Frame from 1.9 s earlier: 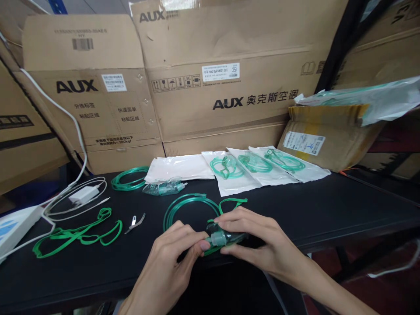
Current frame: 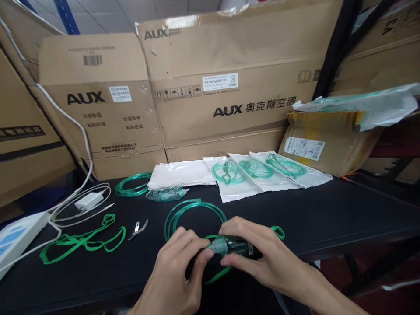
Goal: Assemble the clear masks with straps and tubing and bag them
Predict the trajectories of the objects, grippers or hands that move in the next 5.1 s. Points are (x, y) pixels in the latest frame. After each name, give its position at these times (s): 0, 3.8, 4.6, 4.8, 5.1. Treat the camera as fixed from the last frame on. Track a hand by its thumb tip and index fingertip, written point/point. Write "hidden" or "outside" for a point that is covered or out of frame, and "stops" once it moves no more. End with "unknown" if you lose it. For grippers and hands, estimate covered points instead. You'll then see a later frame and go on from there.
clear mask with green strap and coiled tubing: (224, 244) (270, 273) (284, 268) (281, 269) (294, 263)
white and clear packaging bag: (182, 173) (182, 173) (180, 174) (180, 174) (182, 158)
left hand: (203, 248)/(212, 254) (243, 287)/outside (207, 180)/(205, 175) (208, 180)/(207, 174) (197, 151)/(194, 145)
right hand: (221, 264)/(220, 242) (266, 261)/(270, 286) (277, 245)/(284, 277) (277, 246)/(284, 279) (293, 246)/(300, 284)

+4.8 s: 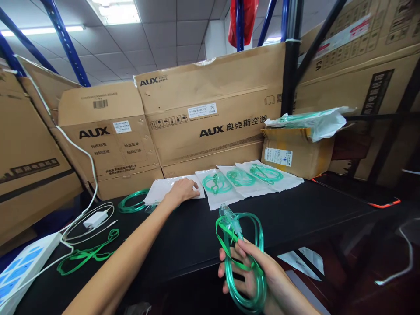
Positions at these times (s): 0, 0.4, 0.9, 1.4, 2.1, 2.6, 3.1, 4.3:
clear mask with green strap and coiled tubing: (240, 252) (243, 244) (243, 248) (243, 252) (233, 257) (223, 266) (226, 262) (222, 253)
white and clear packaging bag: (173, 188) (174, 175) (194, 223) (187, 226) (187, 219) (193, 217) (189, 216) (188, 227)
left hand: (199, 191)/(197, 186) (186, 168)/(183, 164) (192, 272)/(199, 259) (202, 260)/(200, 255) (195, 256)/(200, 254) (199, 227)/(203, 237) (204, 228)/(215, 222) (221, 249)/(229, 239)

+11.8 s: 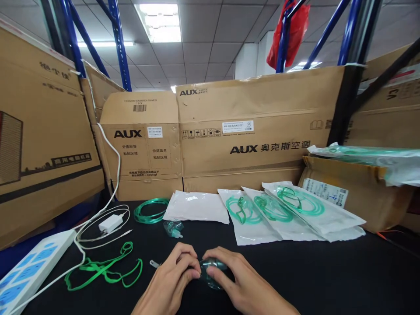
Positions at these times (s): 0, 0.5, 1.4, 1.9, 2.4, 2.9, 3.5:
clear green mask without strap: (212, 271) (212, 275) (219, 261) (217, 270) stops
small metal nose clip: hidden hidden (207, 248) (206, 256) (209, 264) (209, 269) (208, 269)
left hand: (191, 262)/(199, 275) (195, 267)/(201, 270) (206, 251)/(209, 266) (203, 259)/(205, 275) (207, 266)/(212, 270) (208, 271)/(210, 270) (205, 269)/(208, 275)
right hand: (209, 267)/(200, 261) (207, 267)/(199, 263) (209, 270)/(206, 258) (208, 260)/(198, 252) (210, 274)/(212, 266) (207, 274)/(212, 268) (207, 279)/(215, 269)

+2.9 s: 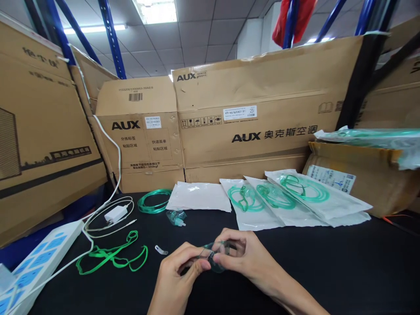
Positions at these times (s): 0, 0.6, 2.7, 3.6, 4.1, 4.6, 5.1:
clear green mask without strap: (217, 257) (217, 259) hidden (225, 271) (226, 272) (228, 276) (228, 279)
small metal nose clip: (211, 255) (211, 256) hidden (225, 267) (222, 264) (223, 272) (223, 277)

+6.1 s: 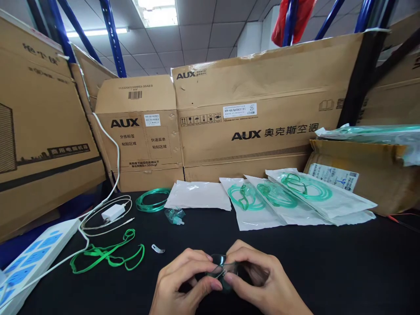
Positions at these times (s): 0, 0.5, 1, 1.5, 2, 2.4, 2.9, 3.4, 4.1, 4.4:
clear green mask without strap: (222, 271) (222, 271) (223, 276) (224, 278) (225, 280) (225, 281) (218, 276) (224, 284) (222, 288) (223, 289)
small metal nose clip: (222, 272) (224, 275) (225, 278) (227, 280) (228, 282) (228, 282) (222, 291) (226, 302) hidden hidden
left hand: (216, 280)/(219, 273) (216, 281)/(217, 278) (220, 285)/(220, 278) (221, 286)/(220, 283) (221, 286)/(220, 284) (221, 284)/(222, 284) (213, 288)/(222, 290) (225, 307)/(222, 290) (225, 299)/(219, 288) (226, 300)/(219, 301)
right hand: (223, 274)/(222, 273) (224, 280)/(224, 282) (225, 283)/(227, 287) (226, 286)/(227, 290) (225, 288)/(227, 290) (224, 286)/(229, 290) (225, 290)/(222, 294) (231, 311)/(229, 308) (232, 297)/outside (233, 299)/outside

